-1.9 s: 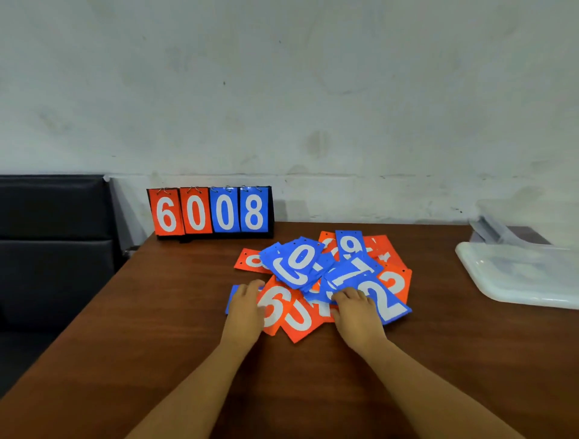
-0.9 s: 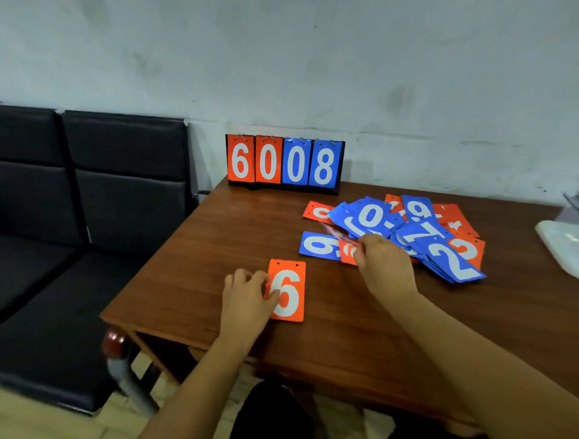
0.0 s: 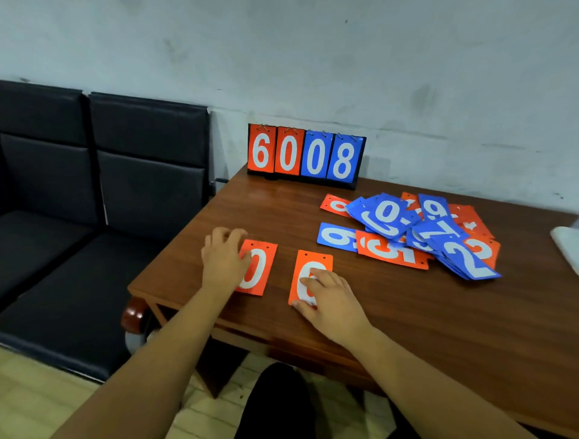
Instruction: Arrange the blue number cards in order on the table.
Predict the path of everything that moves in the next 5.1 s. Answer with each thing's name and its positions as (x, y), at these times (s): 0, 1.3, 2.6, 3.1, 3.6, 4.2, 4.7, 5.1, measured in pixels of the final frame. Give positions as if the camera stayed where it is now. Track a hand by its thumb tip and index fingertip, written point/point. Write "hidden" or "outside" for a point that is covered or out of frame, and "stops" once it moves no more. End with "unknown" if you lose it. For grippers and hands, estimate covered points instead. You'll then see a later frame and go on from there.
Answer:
orange 6 card: (310, 279) (393, 308) (393, 308) (393, 308) (393, 308) (393, 308) (402, 336) (421, 350)
orange 0 card: (254, 267) (258, 269) (258, 269) (258, 269) (257, 268) (237, 275) stops
blue 0 card: (387, 212) (388, 212) (283, 242) (268, 218) (263, 218) stops
blue 6 card: (338, 237) (339, 240) (343, 251) (308, 263) (304, 269) (379, 293) (462, 303) (482, 313)
left hand: (249, 252)/(246, 234) (340, 240)/(333, 216) (282, 246)/(282, 243) (263, 214)/(248, 210) (255, 266)/(261, 251) (344, 289)/(349, 277) (413, 361)/(417, 338) (438, 374)/(435, 341)
right hand: (295, 298)/(300, 274) (380, 221)/(390, 209) (354, 246)/(348, 250) (317, 253)/(318, 256) (314, 260)/(321, 258) (389, 279)/(395, 283) (473, 294)/(484, 304) (485, 303)/(500, 305)

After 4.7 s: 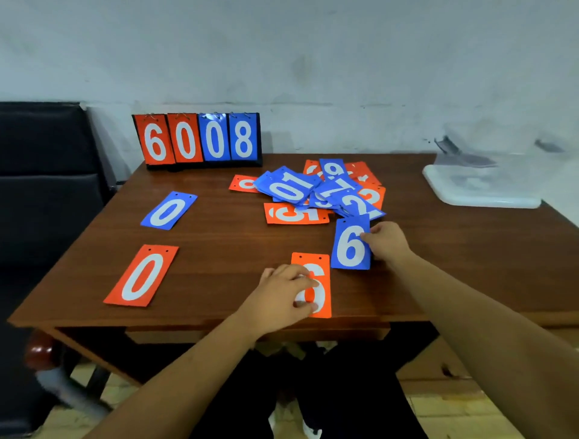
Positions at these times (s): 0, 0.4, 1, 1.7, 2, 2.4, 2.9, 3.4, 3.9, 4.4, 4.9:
orange 6 card: (311, 285) (327, 291) (326, 294) (326, 294) (326, 294) (326, 294) (326, 294) (326, 294) (326, 294) (326, 294) (322, 290)
blue 6 card: (351, 243) (371, 247) (367, 240) stops
blue 2 card: (359, 206) (359, 206) (349, 204) (287, 204) (251, 228) (244, 244) (241, 241) (235, 254) (210, 216) (217, 214) (214, 215)
orange 5 card: (299, 214) (299, 214) (307, 215) (298, 228) (300, 220) (294, 217) (291, 203) (257, 237) (252, 232) (257, 236) (258, 281)
left hand: (316, 302)/(320, 282) (336, 305)/(333, 280) (297, 221)/(286, 203) (289, 199)/(292, 205) (239, 222)/(238, 217) (233, 226)/(231, 227) (226, 230)/(233, 228) (251, 235)/(245, 228) (203, 213)/(198, 194) (212, 206)/(213, 205) (251, 276)/(253, 256)
right hand: (362, 234)/(370, 240) (374, 239)/(385, 238) (348, 215)/(360, 207) (302, 221)/(300, 212) (290, 232)/(304, 214) (293, 229)/(291, 220) (303, 205)/(301, 199) (267, 230)/(275, 219) (263, 225)/(270, 220) (269, 230)/(277, 223) (292, 269)/(296, 255)

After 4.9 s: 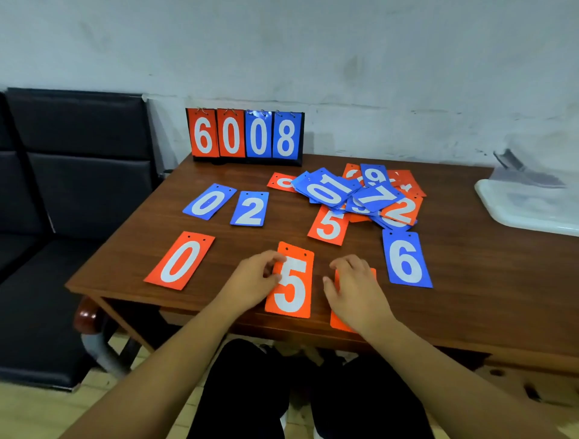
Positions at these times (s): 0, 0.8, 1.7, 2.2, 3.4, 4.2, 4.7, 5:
orange 6 card: (353, 299) (396, 304) stops
orange 5 card: (290, 281) (359, 313) stops
orange 5 card: (329, 224) (329, 224) (329, 218) (325, 238) (331, 300) stops
blue 0 card: (324, 194) (324, 194) (324, 194) (324, 194) (324, 194) (320, 195) (317, 203) (316, 221)
blue 7 card: (376, 196) (376, 196) (376, 196) (376, 196) (376, 196) (378, 191) (360, 195) (348, 225)
left hand: (282, 274)/(286, 255) (324, 254)/(329, 237) (330, 235)/(328, 227) (318, 231)/(310, 224) (331, 221)/(332, 215) (321, 194)/(321, 191) (309, 207)/(306, 197) (320, 228)/(299, 202)
right hand: (324, 273)/(329, 259) (380, 267)/(383, 253) (339, 230)/(334, 223) (341, 233)/(346, 218) (385, 227)/(391, 216) (379, 198)/(377, 198) (383, 191)/(382, 197) (357, 241)/(372, 225)

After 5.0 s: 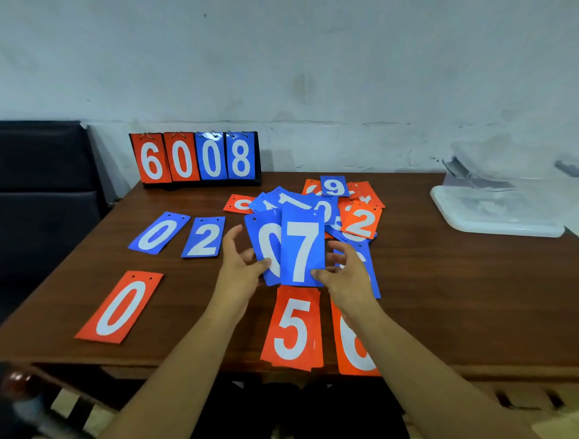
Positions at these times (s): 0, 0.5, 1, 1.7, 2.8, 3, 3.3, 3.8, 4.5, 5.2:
blue 6 card: (364, 268) (364, 268) (364, 268) (364, 268) (350, 269) (345, 268) stops
blue 0 card: (269, 247) (276, 256) (175, 246) (145, 237) (154, 236) stops
blue 7 card: (302, 248) (289, 283) (245, 260) (229, 252) (398, 271) stops
blue 1 card: (293, 200) (293, 200) (293, 200) (293, 200) (293, 200) (293, 200) (295, 203) (292, 200) (248, 211) (244, 237)
blue 9 card: (324, 210) (324, 210) (324, 210) (324, 210) (324, 210) (324, 210) (322, 210) (319, 213) (306, 202) (268, 249)
left hand: (270, 256)/(247, 229) (281, 280)/(277, 265) (154, 239)/(162, 240) (181, 223)/(181, 221) (350, 276)/(351, 259) (343, 250)/(345, 240) (304, 218)/(295, 199) (290, 204)/(291, 203) (244, 231)/(244, 223) (243, 255)/(243, 240)
right hand: (311, 266)/(325, 247) (300, 275)/(302, 273) (259, 258)/(263, 257) (239, 248)/(245, 243) (413, 262)/(422, 257) (381, 237)/(386, 233) (333, 216)/(338, 206) (327, 207)/(325, 204) (316, 211)/(317, 212) (270, 278)/(261, 263)

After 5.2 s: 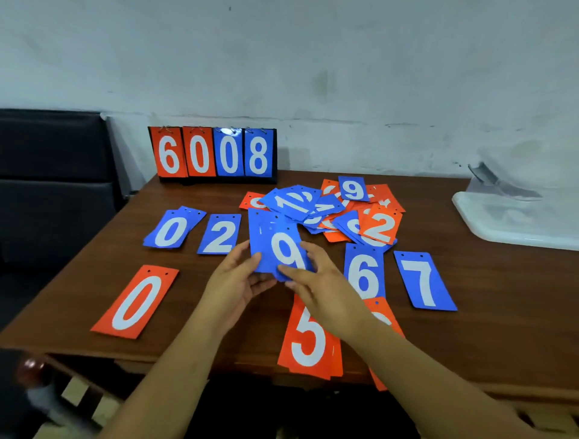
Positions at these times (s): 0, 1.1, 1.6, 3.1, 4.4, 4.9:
blue 2 card: (220, 234) (221, 229) (255, 233) (258, 240) stops
blue 7 card: (424, 281) (424, 281) (424, 281) (437, 275) stops
blue 1 card: (262, 237) (171, 233) (214, 238) stops
blue 9 card: (287, 251) (231, 261) (266, 258) (505, 280) (512, 283) (512, 283)
orange 2 card: (379, 225) (379, 225) (379, 225) (379, 225) (377, 200) (330, 214)
left hand: (262, 255)/(262, 240) (152, 247)/(158, 235) (195, 245)/(199, 235) (444, 293)/(445, 271) (334, 198)/(325, 205) (317, 216)/(315, 210)
right hand: (289, 281)/(280, 264) (227, 241)/(229, 239) (264, 238)/(272, 244) (524, 278)/(531, 277) (391, 202)/(389, 197) (370, 226)/(378, 213)

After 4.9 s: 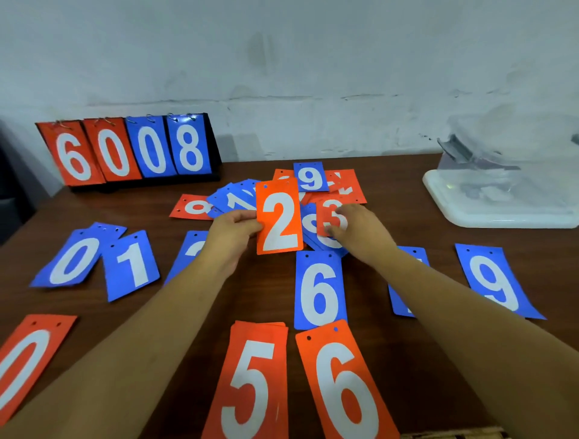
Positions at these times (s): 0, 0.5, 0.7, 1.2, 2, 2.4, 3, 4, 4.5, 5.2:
blue 2 card: (188, 253) (188, 253) (188, 253) (188, 253) (188, 253) (188, 253) (188, 253) (194, 262) (205, 246) (202, 263)
orange 5 card: (282, 385) (282, 385) (282, 385) (282, 385) (282, 385) (288, 385) hidden (249, 337) stops
orange 5 card: (247, 387) (247, 387) (247, 387) (247, 387) (247, 387) (244, 385) (271, 380) stops
blue 1 card: (130, 265) (130, 265) (130, 265) (130, 265) (130, 265) (130, 265) (130, 265) (130, 261) (146, 257) (156, 255)
orange 2 card: (279, 216) (260, 228) (258, 226) (181, 309) (107, 383) (78, 409) (105, 388) (109, 386) stops
orange 3 card: (332, 215) (315, 195) (280, 215) (221, 326) (206, 362) (296, 325) (181, 391) (186, 383) stops
left hand: (261, 221)/(259, 213) (242, 230)/(244, 229) (240, 236)/(246, 230) (203, 328)/(201, 305) (99, 371)/(72, 363) (211, 420)/(210, 377) (116, 404)/(121, 362) (135, 292)/(130, 270) (148, 280)/(153, 265) (175, 285)/(174, 257)
right hand: (327, 226)/(336, 208) (333, 196)/(333, 192) (294, 236)/(285, 222) (239, 322)/(266, 287) (219, 336)/(233, 321) (311, 304)/(332, 284) (199, 361)/(204, 361) (194, 291)/(209, 260) (199, 263)/(204, 255) (223, 231)/(232, 211)

